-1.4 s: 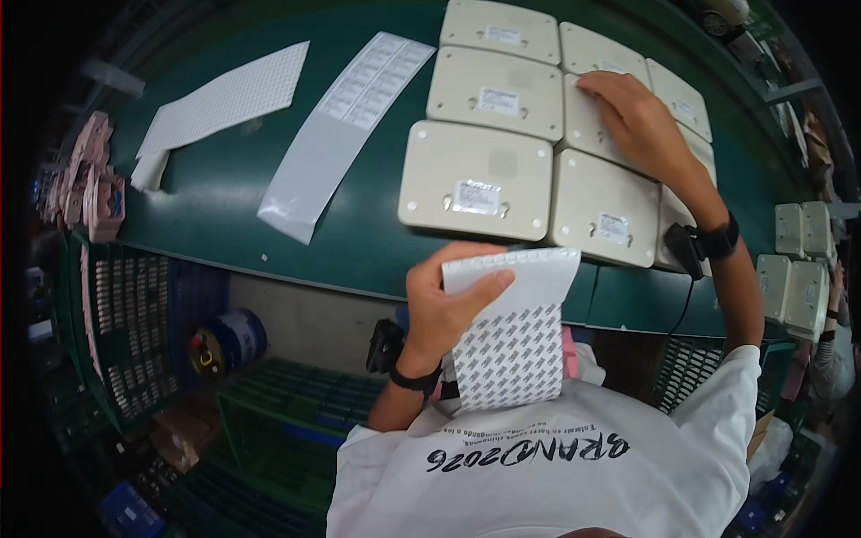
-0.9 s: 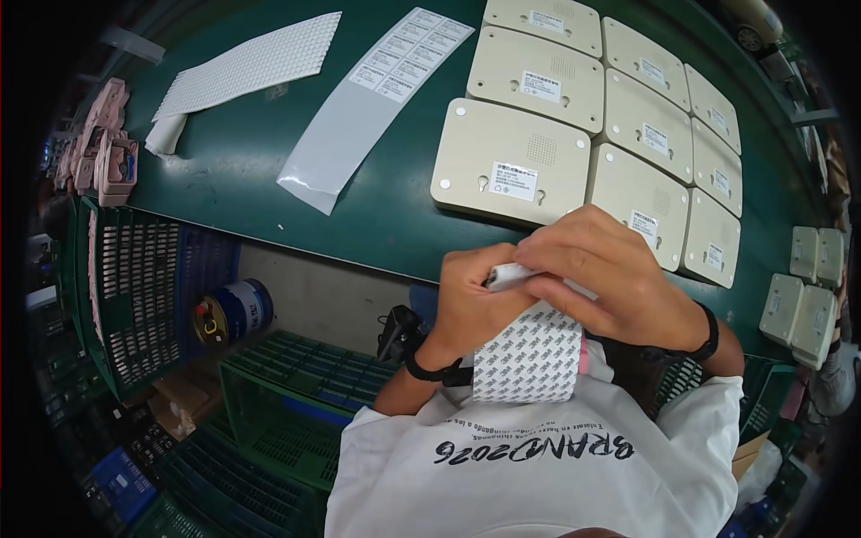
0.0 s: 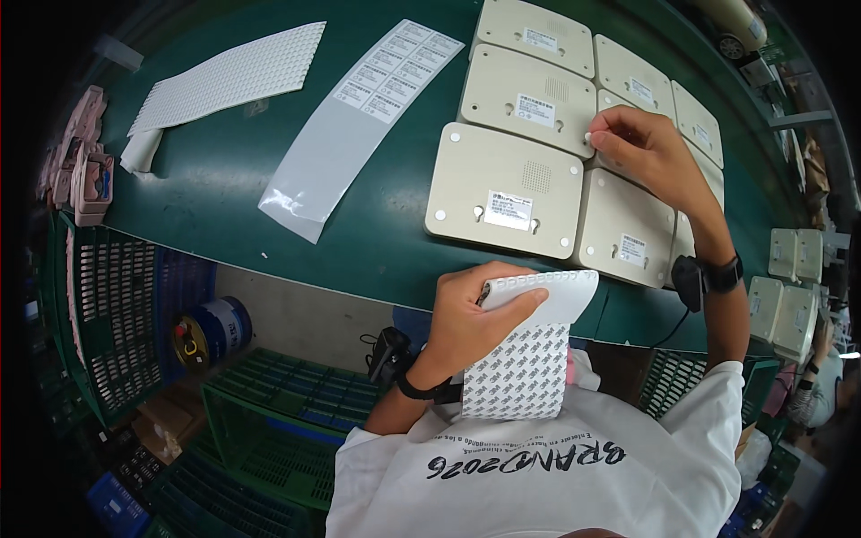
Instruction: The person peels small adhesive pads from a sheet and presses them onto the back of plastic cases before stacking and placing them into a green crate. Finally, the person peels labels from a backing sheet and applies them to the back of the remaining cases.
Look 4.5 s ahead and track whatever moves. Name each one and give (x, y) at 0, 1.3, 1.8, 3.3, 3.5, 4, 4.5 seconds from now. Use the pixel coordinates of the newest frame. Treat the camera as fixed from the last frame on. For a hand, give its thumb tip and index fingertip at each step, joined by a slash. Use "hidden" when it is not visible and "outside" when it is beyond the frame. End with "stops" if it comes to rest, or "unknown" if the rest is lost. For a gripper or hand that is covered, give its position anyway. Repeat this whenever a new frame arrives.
white sheet of adhesive pads with printed backing: (519, 343) (522, 340) (522, 340) (520, 338) (522, 342) (525, 349) (482, 324)
left hand: (540, 297)/(533, 280) (540, 301)/(533, 282) (540, 303)/(532, 283) (517, 290)/(510, 276) (514, 302)/(501, 284) (508, 316)/(491, 283) (460, 280)/(442, 246)
right hand: (595, 138)/(594, 139) (599, 92)/(589, 83) (592, 90)/(587, 83) (613, 140)/(592, 106) (569, 313)/(556, 259) (591, 291)/(587, 276) (500, 102)/(494, 91)

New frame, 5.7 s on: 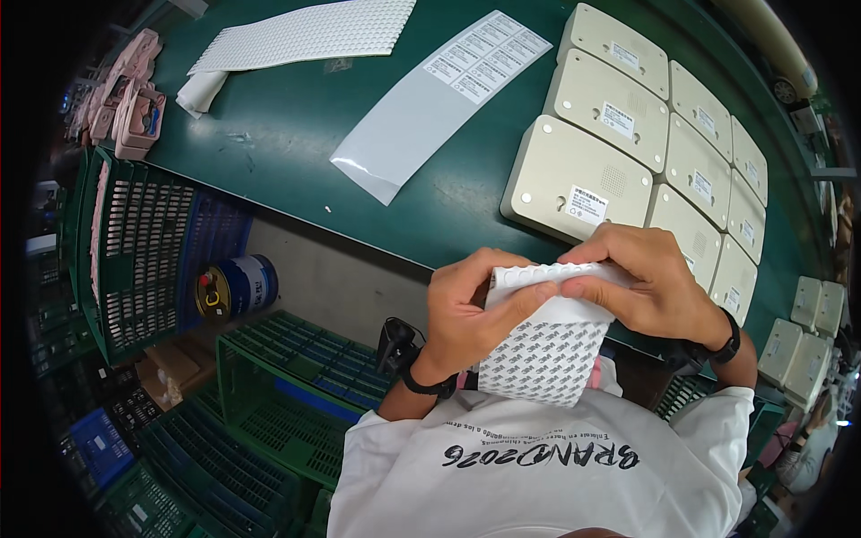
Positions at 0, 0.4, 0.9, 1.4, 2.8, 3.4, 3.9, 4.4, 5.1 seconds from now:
white sheet of adhesive pads with printed backing: (545, 334) (547, 339) (540, 327) (541, 316) stops
left hand: (539, 290)/(531, 262) (542, 291)/(545, 266) (538, 280)/(540, 253) (529, 257)/(529, 237) stops
right hand: (579, 299)/(571, 268) (576, 286)/(578, 266) (565, 269)/(569, 251) (596, 53)/(604, 49) (602, 85)/(585, 72) (572, 53)/(578, 38) (593, 36)/(590, 42) (585, 41)/(583, 41) (602, 58)/(582, 39)

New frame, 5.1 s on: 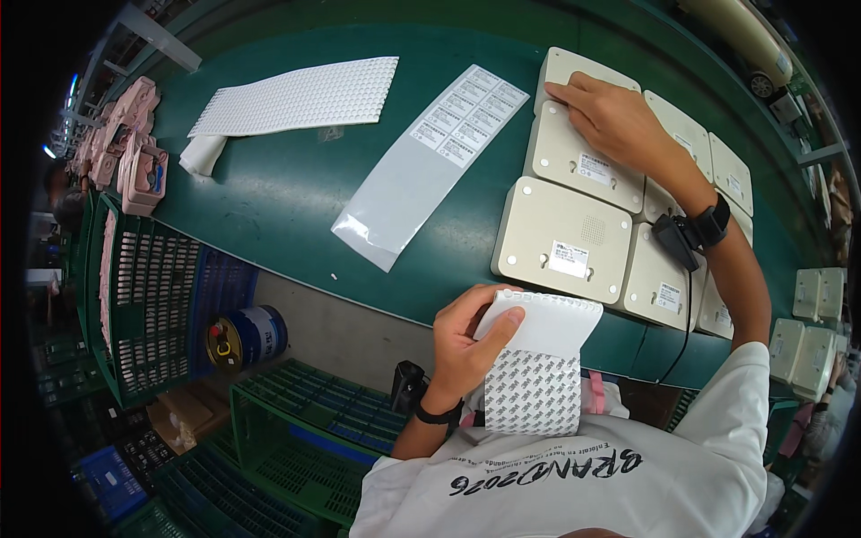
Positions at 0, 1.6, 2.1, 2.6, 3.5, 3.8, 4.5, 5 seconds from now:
right hand: (577, 103)/(557, 85) (640, 108)/(643, 101) (641, 124)/(645, 120) (651, 143)/(645, 132) (636, 85)/(635, 84) (639, 94)/(638, 89) stops

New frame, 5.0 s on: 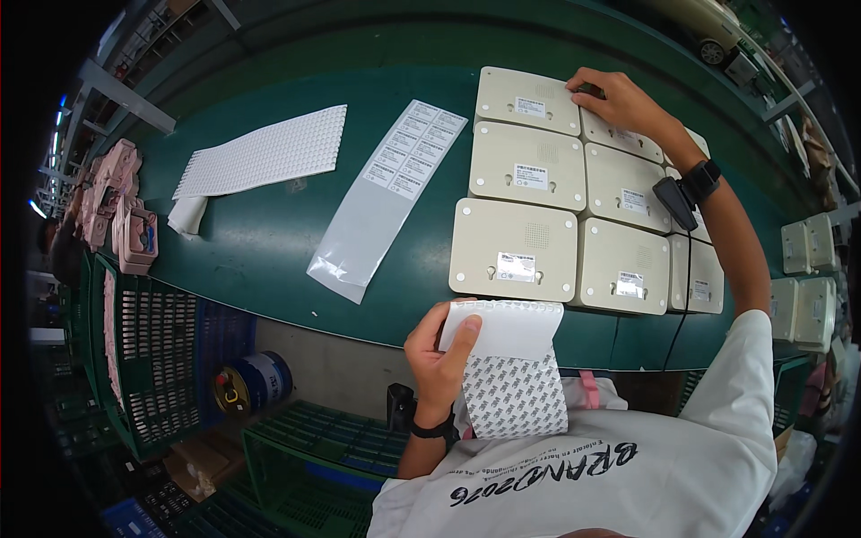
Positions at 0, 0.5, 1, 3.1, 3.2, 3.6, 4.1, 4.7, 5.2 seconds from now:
white sheet of adhesive pads with printed backing: (513, 366) (509, 368) (505, 369) hidden hidden (495, 355) (495, 354) (494, 354) (527, 363)
left hand: (473, 318)/(470, 305) (466, 315)/(465, 299) (483, 341)/(467, 311) unknown
right hand: (578, 97)/(573, 89) (586, 102)/(573, 87) (534, 325)/(517, 307) (504, 76)/(491, 67) (507, 76)/(492, 67) (513, 67)/(506, 61) (599, 123)/(601, 133) (601, 134)/(599, 135) (576, 324)/(562, 295)

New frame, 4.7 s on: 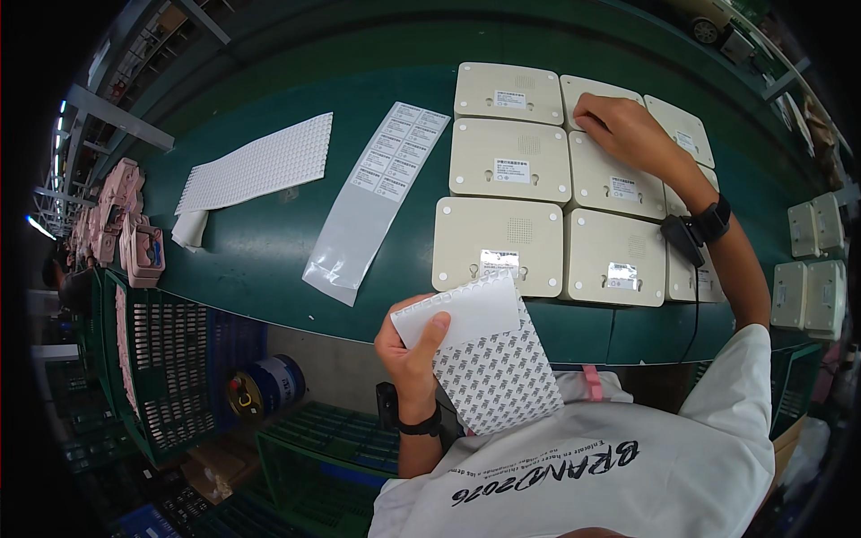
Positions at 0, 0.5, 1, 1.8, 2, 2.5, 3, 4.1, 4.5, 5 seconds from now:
white sheet of adhesive pads with printed backing: (484, 351) (511, 361) (528, 375) (521, 364) (521, 363) (521, 364) (520, 364) (520, 364) (531, 364) (569, 378)
left hand: (441, 314)/(429, 299) (493, 335)/(475, 314) (521, 339)/(504, 324) (501, 322)/(486, 310) (500, 324)/(483, 312) (499, 327)/(482, 312) (498, 325)/(482, 310) (496, 327)/(478, 312) (504, 333)/(483, 320) (567, 362)/(563, 326)
right hand: (588, 121)/(587, 122) (560, 320)/(545, 290) (556, 326)/(553, 303) (581, 74)/(586, 69) (569, 78)/(572, 73) (572, 85)/(571, 76) (621, 80)/(619, 80) (644, 114)/(639, 98) (645, 124)/(630, 102) (609, 340)/(603, 323)

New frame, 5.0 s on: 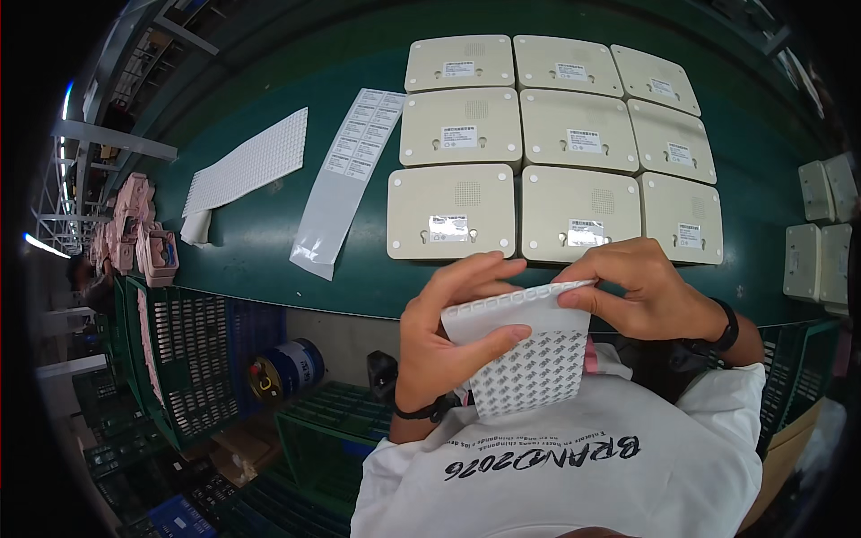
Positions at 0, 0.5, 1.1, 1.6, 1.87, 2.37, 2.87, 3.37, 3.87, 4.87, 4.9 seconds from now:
left hand: (524, 327)/(514, 288) (529, 316)/(525, 289) (534, 306)/(527, 283) (527, 306)/(521, 284) stops
right hand: (571, 303)/(563, 285) (585, 301)/(588, 287) (584, 290)/(584, 286) (633, 169)/(642, 127) (632, 84)/(637, 57) (617, 84)/(618, 56) (627, 98)/(608, 69) (647, 104)/(611, 53) (643, 82)/(639, 61) (663, 107)/(642, 80) (661, 105)/(641, 80)

